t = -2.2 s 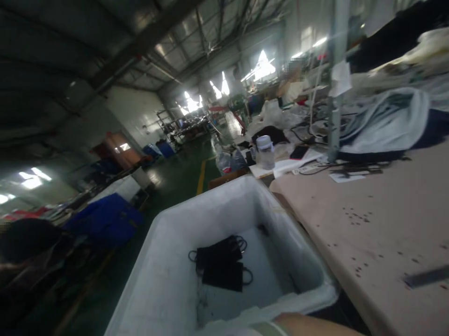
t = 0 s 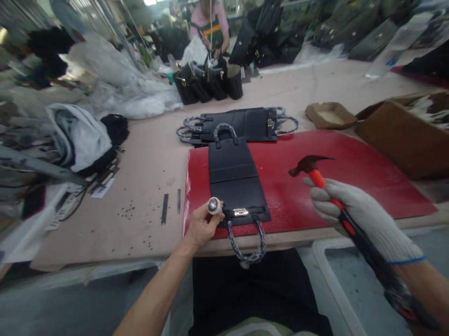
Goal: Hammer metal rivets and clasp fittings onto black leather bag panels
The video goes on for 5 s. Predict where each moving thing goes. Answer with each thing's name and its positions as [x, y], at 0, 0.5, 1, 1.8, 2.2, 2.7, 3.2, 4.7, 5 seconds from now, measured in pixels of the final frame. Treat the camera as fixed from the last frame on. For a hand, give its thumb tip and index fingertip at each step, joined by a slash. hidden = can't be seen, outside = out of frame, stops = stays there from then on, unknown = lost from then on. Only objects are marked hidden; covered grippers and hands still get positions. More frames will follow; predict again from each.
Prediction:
claw hammer with orange and black handle: [335, 203] [297, 186] [300, 191] [302, 195] stops
punch tool wrapped in white tape: [215, 207] [220, 204] [220, 204] [216, 208] [205, 214] [227, 204] [229, 204] [227, 205] [238, 203]
left hand: [222, 212]/[222, 207] [224, 213]/[224, 210] [225, 213]/[225, 209] [223, 214]/[223, 205] [217, 217]/[216, 211] [239, 208]/[237, 201] [243, 208]/[238, 201] [243, 208]/[239, 205] [251, 206]/[245, 201]
right hand: [318, 182]/[310, 183] [287, 205]/[282, 212] unknown

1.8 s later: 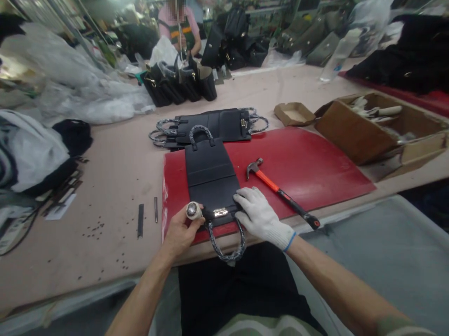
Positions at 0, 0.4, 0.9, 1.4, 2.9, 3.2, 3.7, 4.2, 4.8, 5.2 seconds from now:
punch tool wrapped in white tape: [195, 212] [183, 220] [206, 207] [208, 206] [205, 208] [216, 204] [221, 202] [223, 209] [218, 223] [213, 213]
black leather bag panel with handles: [212, 180] [212, 180] [212, 180] [212, 180] [212, 180] [212, 180] [212, 180] [212, 180] [213, 191] [213, 195]
left hand: [203, 216]/[202, 208] [196, 221]/[195, 215] [219, 208]/[216, 202] [222, 208]/[217, 201] [222, 209]/[217, 206] [229, 205]/[224, 201] [234, 204]/[229, 200] [236, 210]/[231, 204] [231, 223]/[227, 219] [228, 217]/[222, 212]
right hand: [241, 210]/[236, 197] [242, 211]/[234, 198] [242, 212]/[234, 199] [242, 212]/[236, 202] [254, 209]/[251, 205] [254, 209]/[250, 205] [254, 214]/[249, 211] [254, 215]/[249, 210] [250, 233]/[246, 235] [241, 230]/[235, 226]

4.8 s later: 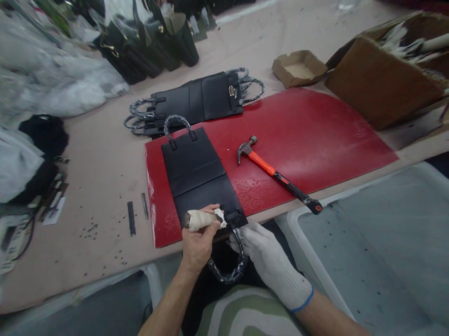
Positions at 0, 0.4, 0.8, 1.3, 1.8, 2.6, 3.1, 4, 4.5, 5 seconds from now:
claw hammer with orange and black handle: [272, 172] [272, 172] [272, 172] [272, 172] [272, 172] [272, 172] [272, 172] [275, 171] [310, 173] hidden
punch tool wrapped in white tape: [203, 219] [195, 211] [188, 207] [190, 205] [192, 201] [192, 196] [204, 192] [215, 196] stops
black leather bag panel with handles: [200, 182] [200, 186] [198, 180] [196, 179] [193, 178] [194, 176] [191, 174] stops
left hand: [218, 218]/[214, 213] [212, 214]/[208, 207] [206, 213]/[204, 203] [209, 209]/[206, 203] [212, 204]/[209, 199] [212, 199]/[211, 194] [217, 198]/[218, 190] [222, 202]/[224, 198] [222, 202]/[223, 199] [222, 203]/[222, 203]
right hand: [240, 227]/[237, 227] [228, 227]/[224, 219] [224, 224]/[218, 215] [222, 220]/[216, 212] [227, 225]/[224, 221] [224, 221]/[223, 219] [225, 212]/[226, 216] [286, 183]/[287, 177] [302, 195]/[283, 192] [354, 225]/[319, 201]

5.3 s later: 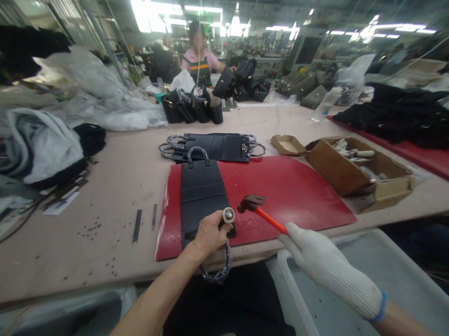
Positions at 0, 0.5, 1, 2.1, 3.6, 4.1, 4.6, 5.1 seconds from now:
claw hammer with orange and black handle: [283, 230] [272, 215] stops
punch tool wrapped in white tape: [228, 217] [228, 217] [117, 211] [108, 226] stops
flat dark metal chisel: [137, 226] [137, 226] [137, 226] [137, 226] [137, 221] [135, 217] [196, 219] [196, 221]
left hand: [227, 227]/[228, 226] [230, 225]/[232, 221] [129, 212]/[123, 219] [185, 241]/[192, 244] [143, 226]/[135, 233] [146, 219]/[138, 221] [201, 223]/[199, 220] [200, 225]/[201, 223]
right hand: [283, 236]/[286, 240] [235, 228]/[230, 214] [230, 232]/[224, 219] [216, 229]/[212, 230] [220, 239]/[214, 226] stops

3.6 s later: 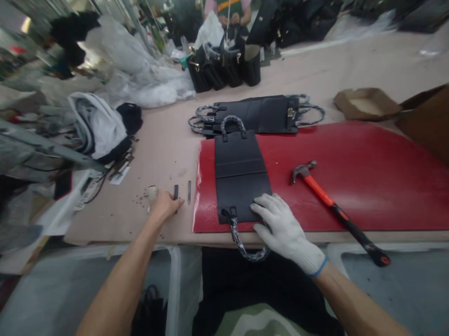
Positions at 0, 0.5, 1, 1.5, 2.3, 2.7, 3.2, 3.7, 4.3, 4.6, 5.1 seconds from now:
claw hammer with orange and black handle: [330, 203] [330, 203] [330, 203] [330, 203] [332, 203] [328, 206] [337, 211] [302, 235] [328, 203] [317, 189] [326, 193]
flat dark metal chisel: [176, 195] [172, 193] [231, 202] [230, 203] [235, 204] [238, 205] [240, 203] [243, 205] [243, 204] [242, 205] [241, 220]
left hand: [182, 200]/[176, 205] [183, 196]/[177, 196] [237, 205]/[235, 201] [236, 206]/[237, 204] [239, 206]/[240, 205] [240, 208]/[243, 206] [242, 209]/[246, 206] [242, 210]/[246, 206] [243, 209]/[246, 205] [243, 210]/[246, 207] [243, 215]/[245, 212]
right hand: [259, 223]/[252, 209] [259, 224]/[252, 209] [259, 224]/[252, 209] [259, 224]/[252, 209] [332, 211]/[334, 202] [330, 212]/[331, 205] [321, 211]/[314, 219] [307, 227]/[304, 233] [319, 206]/[326, 213] [303, 204]/[301, 193] [261, 218]/[263, 203]

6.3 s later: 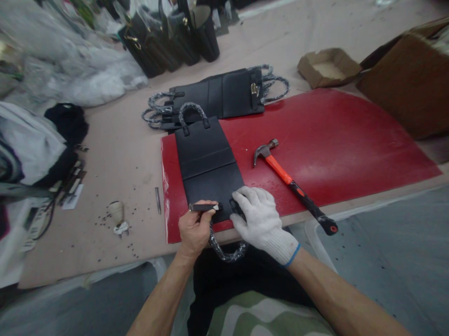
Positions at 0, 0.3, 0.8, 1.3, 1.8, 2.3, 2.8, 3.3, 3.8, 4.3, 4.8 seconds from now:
claw hammer with orange and black handle: [289, 180] [289, 180] [289, 180] [294, 186] [280, 250] [305, 197] [278, 183] stops
flat dark metal chisel: [203, 207] [207, 207] [211, 206] [217, 205] [217, 205] [217, 204] [217, 205] [139, 196] [138, 202] [136, 209] [134, 217]
thin round steel punch: [158, 200] [158, 200] [158, 200] [158, 200] [158, 200] [158, 200] [158, 200] [158, 200] [158, 200] [146, 195] [203, 200]
left hand: [211, 208]/[212, 203] [214, 207]/[218, 205] [216, 208]/[219, 205] [218, 208]/[222, 204] [219, 207]/[223, 203] [220, 207]/[223, 202] [219, 209]/[223, 206] [148, 197]/[149, 197] [156, 198]/[155, 203] [150, 190]/[151, 194] [208, 201]/[204, 199]
right hand: [234, 214]/[233, 196] [234, 214]/[233, 196] [276, 197]/[278, 180] [297, 191]/[291, 181] [284, 240]/[296, 250] [299, 205]/[307, 211] [233, 212]/[228, 195] stops

